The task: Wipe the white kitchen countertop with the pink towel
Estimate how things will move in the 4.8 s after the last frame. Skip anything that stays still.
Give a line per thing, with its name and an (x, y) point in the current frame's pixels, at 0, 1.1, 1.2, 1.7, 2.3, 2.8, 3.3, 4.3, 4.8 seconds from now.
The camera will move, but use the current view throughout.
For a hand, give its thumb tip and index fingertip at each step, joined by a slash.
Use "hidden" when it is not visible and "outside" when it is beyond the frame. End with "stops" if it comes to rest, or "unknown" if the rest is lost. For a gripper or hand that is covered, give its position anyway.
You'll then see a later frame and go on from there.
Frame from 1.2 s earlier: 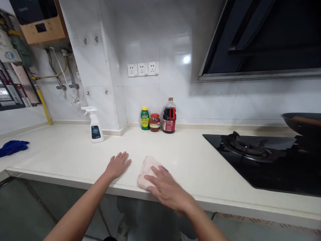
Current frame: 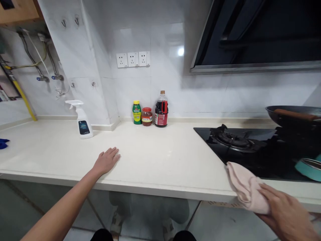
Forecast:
pink towel: (247, 188) (192, 187) (212, 188) (154, 195) (169, 191) (176, 191) (138, 193) (122, 191) (213, 194)
right hand: (251, 205)/(247, 190) (203, 201)/(194, 181) (221, 201)/(214, 183) (163, 212)/(154, 196) (173, 201)/(167, 187) (179, 201)/(174, 189) (137, 198)/(137, 185) (118, 201)/(121, 187) (209, 197)/(210, 188)

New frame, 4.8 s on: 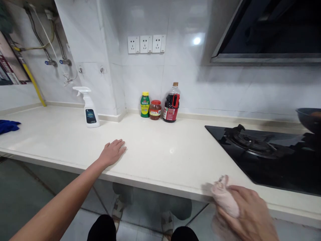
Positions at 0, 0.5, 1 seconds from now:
pink towel: (225, 199) (237, 206) (142, 181)
right hand: (220, 201)/(222, 191) (223, 205)/(250, 195) (132, 194)/(134, 176)

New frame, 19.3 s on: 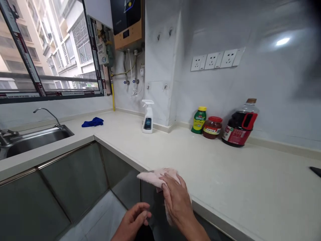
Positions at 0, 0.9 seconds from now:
pink towel: (161, 181) (199, 189)
left hand: (147, 210)/(150, 207) (233, 208)/(216, 180)

